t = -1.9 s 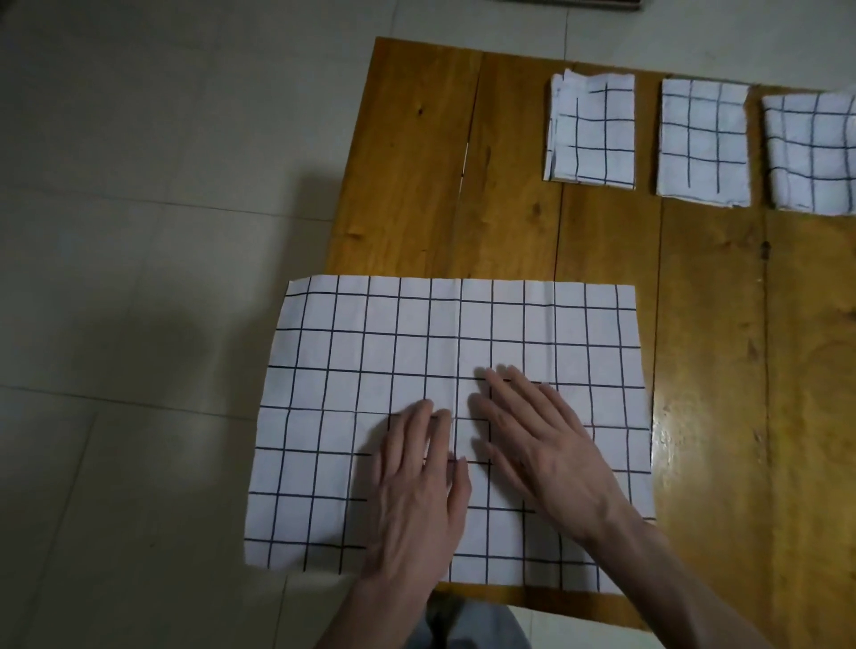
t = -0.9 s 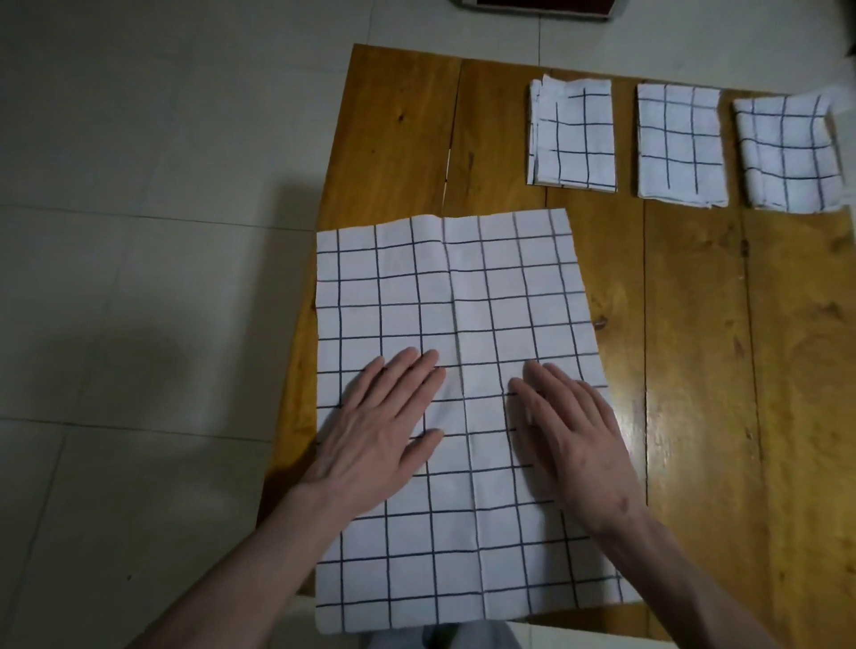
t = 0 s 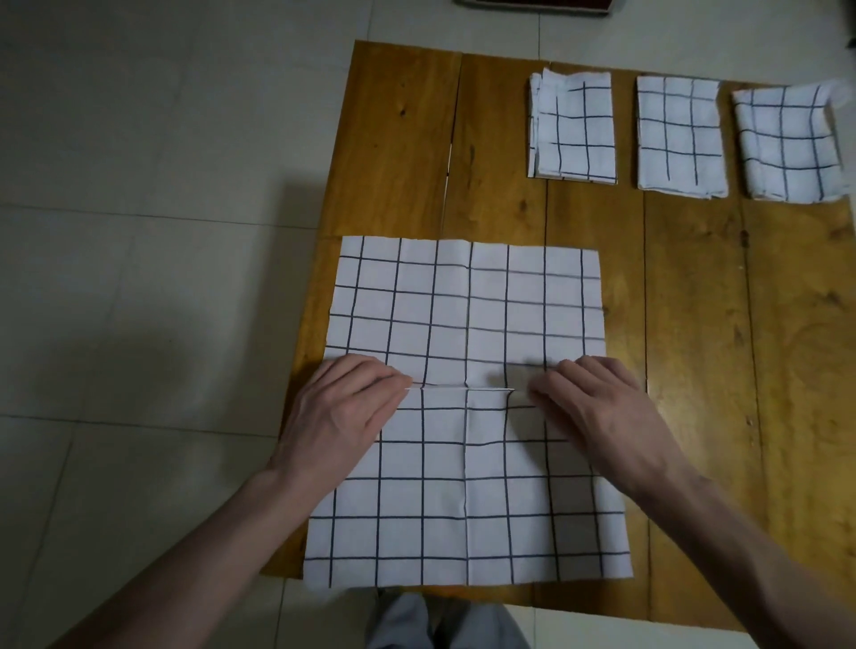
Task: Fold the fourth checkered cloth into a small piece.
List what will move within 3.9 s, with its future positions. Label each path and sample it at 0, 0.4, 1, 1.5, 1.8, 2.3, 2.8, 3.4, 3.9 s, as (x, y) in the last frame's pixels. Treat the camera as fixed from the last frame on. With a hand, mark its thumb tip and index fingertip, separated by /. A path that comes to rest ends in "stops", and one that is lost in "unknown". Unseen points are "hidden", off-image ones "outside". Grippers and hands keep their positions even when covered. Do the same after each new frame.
white checkered cloth: (465, 399) (473, 312) (502, 260) (491, 342) stops
left hand: (397, 390)/(404, 381) (368, 271)/(383, 247) (345, 334)/(395, 309) (380, 468)/(417, 411) (467, 490)/(461, 415) (438, 476)/(417, 411) (392, 478)/(360, 416) (392, 475)/(361, 413) (474, 456)/(456, 396)
right hand: (538, 392)/(538, 391) (597, 272)/(590, 263) (617, 385)/(597, 357) (579, 463)/(577, 425) (471, 488)/(485, 422) (473, 494)/(493, 422) (563, 486)/(599, 426) (595, 472)/(638, 429) (599, 453)/(640, 418)

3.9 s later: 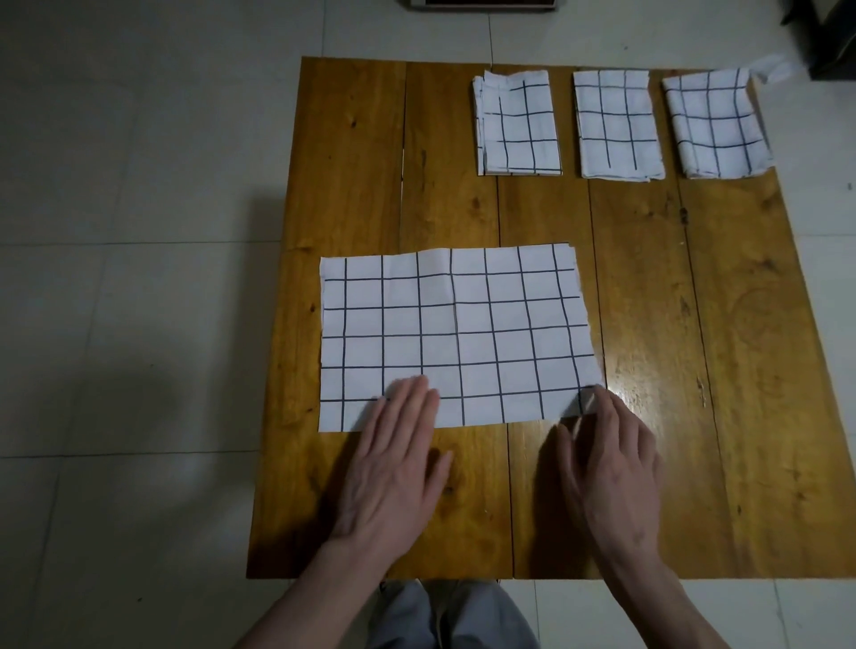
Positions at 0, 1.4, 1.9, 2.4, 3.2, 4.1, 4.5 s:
white checkered cloth: (457, 336) (461, 336) (407, 335) (395, 343) (396, 339) (449, 336) (449, 340)
left hand: (447, 443)/(426, 389) (388, 445)/(362, 399) (364, 447)/(341, 401) (359, 465)/(335, 395) (428, 469)/(416, 409) (392, 442)/(368, 395) (421, 449)/(413, 395)
right hand: (563, 428)/(599, 392) (546, 386)/(548, 337) (385, 424)/(375, 367) (344, 447)/(342, 385) (434, 404)/(429, 357) (454, 415)/(458, 377) (447, 442)/(442, 389)

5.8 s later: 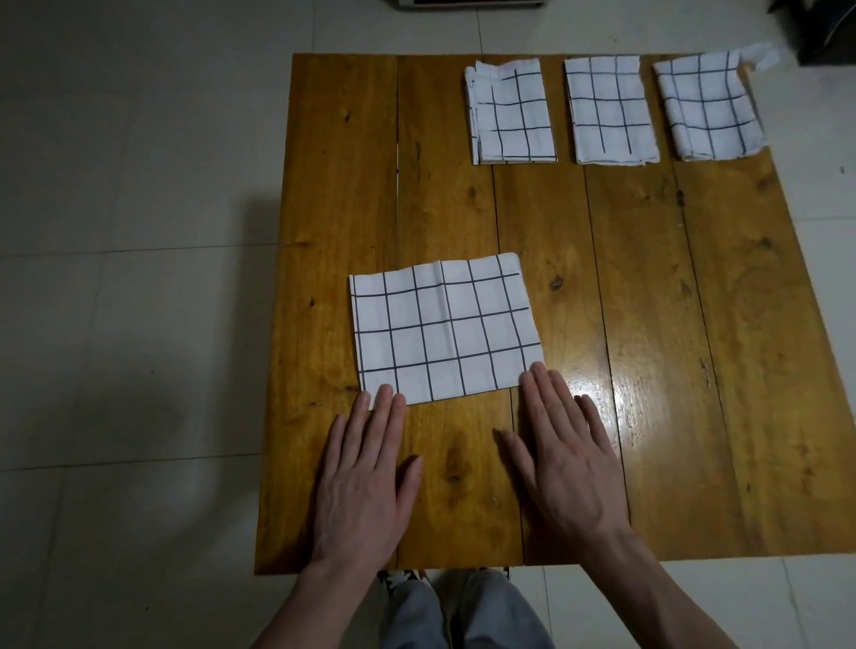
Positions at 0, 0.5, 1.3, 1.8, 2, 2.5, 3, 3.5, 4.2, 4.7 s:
white checkered cloth: (444, 329) (453, 343) (456, 342) (464, 349) (467, 361) (468, 371) (491, 373) (466, 369) (453, 376) (451, 376)
left hand: (417, 452)/(393, 397) (432, 468)/(404, 412) (487, 438)/(466, 376) (493, 444)/(470, 383) (494, 461)/(474, 399) (490, 467)/(472, 408) (449, 480)/(430, 421) (461, 471)/(439, 421) (423, 476)/(421, 414) (420, 475)/(415, 412)
right hand: (509, 430)/(531, 377) (515, 440)/(538, 389) (526, 374)/(555, 374) (525, 371)/(533, 362) (536, 383)/(543, 365) (544, 380)/(551, 363) (569, 395)/(578, 370) (502, 428)/(497, 373) (428, 458)/(436, 394) (488, 415)/(467, 370)

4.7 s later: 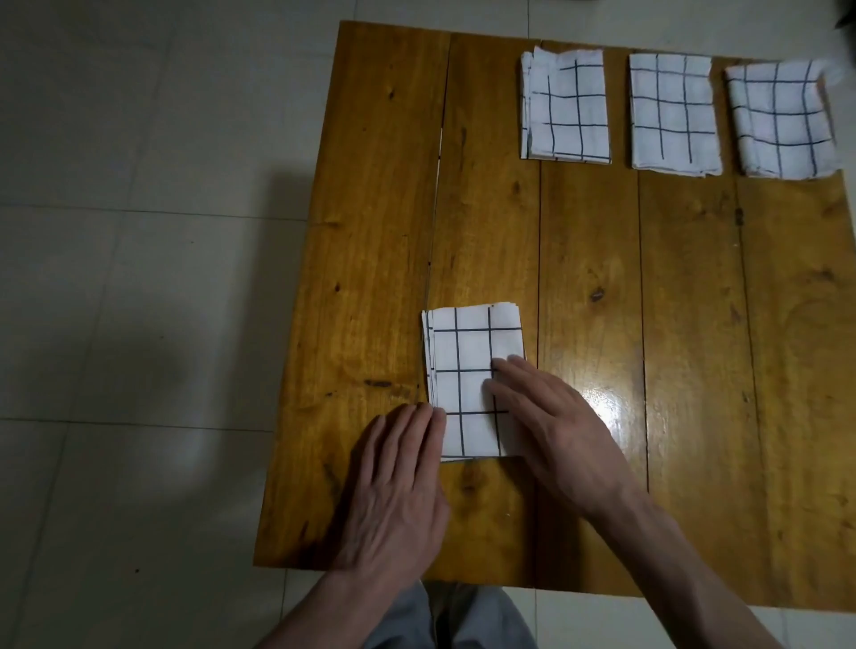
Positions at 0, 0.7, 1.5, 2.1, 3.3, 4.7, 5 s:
white checkered cloth: (476, 381) (472, 360) (471, 361) (468, 361) (465, 362) (492, 421) hidden
left hand: (434, 481)/(434, 415) (447, 463)/(432, 407) (449, 468)/(437, 412) (438, 476)/(413, 413) (430, 416)/(422, 386) (380, 389)/(358, 353) unknown
right hand: (512, 427)/(493, 377) (481, 442)/(480, 390) (454, 479)/(456, 412) (517, 447)/(529, 386) (477, 363)/(474, 305) (584, 410)/(560, 379) unknown

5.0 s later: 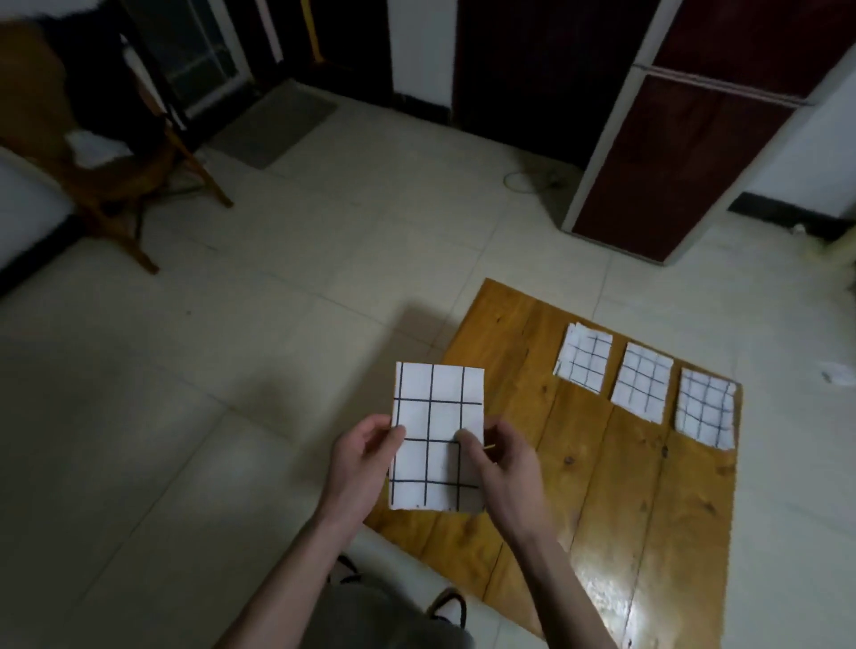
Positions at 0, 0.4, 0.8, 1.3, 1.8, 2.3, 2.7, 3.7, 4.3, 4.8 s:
white checkered cloth: (437, 436) (261, 385) (153, 314) (204, 237) (294, 128) (344, 76) (392, 29) (572, 36) (669, 68) (696, 105)
left hand: (404, 429)/(409, 429) (225, 378)/(226, 380) (117, 312)/(119, 311) (175, 233)/(177, 230) (271, 122)/(270, 116) (327, 67)/(328, 63) (379, 20)/(380, 17) (566, 25)/(568, 25) (676, 62)/(679, 60) (718, 106)/(721, 105)
right hand: (465, 436)/(464, 427) (300, 362)/(296, 376) (182, 298)/(184, 303) (229, 225)/(228, 231) (316, 126)/(315, 134) (366, 76)/(364, 78) (409, 29)/(408, 33) (587, 41)/(586, 42) (675, 74)/(675, 80) (682, 113)/(683, 115)

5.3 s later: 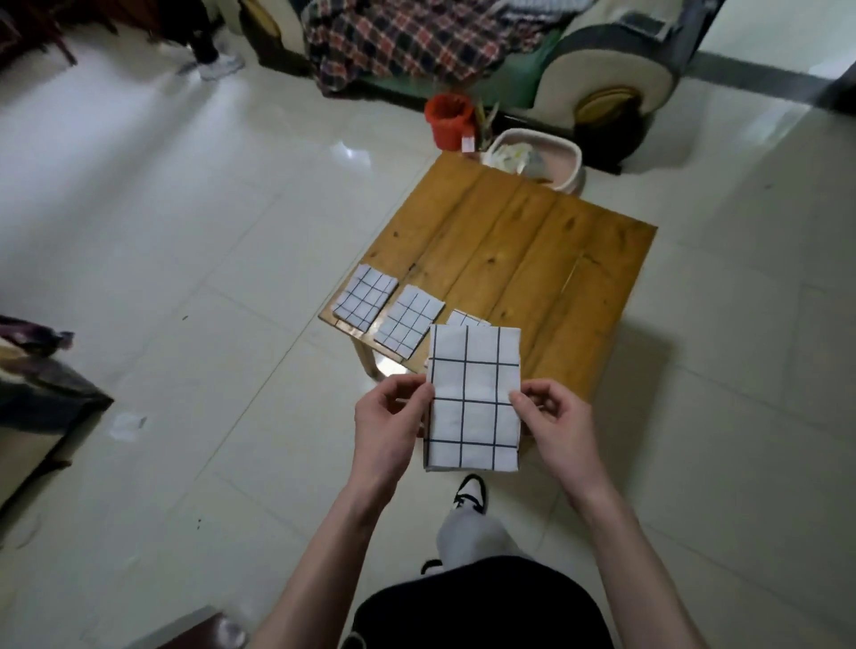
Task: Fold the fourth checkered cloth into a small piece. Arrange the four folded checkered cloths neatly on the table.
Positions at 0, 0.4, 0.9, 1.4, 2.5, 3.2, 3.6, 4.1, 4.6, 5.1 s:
white checkered cloth: (473, 397) (532, 365) (548, 347) (537, 347) (523, 377) stops
left hand: (426, 385)/(431, 383) (488, 347)/(493, 345) (512, 329)/(516, 325) (510, 332)/(515, 330) (508, 363)/(508, 347) (447, 271)/(442, 249) (358, 240)/(358, 221) (268, 226)/(280, 205) (288, 229)/(296, 216) (328, 261)/(337, 251)
right hand: (513, 396)/(512, 393) (571, 369)/(571, 365) (580, 358)/(582, 354) (560, 361)/(563, 356) (541, 385)/(561, 373) (502, 278)/(526, 257) (412, 239)/(454, 222) (308, 233)/(351, 222) (311, 221)/(347, 207) (341, 265)/(367, 259)

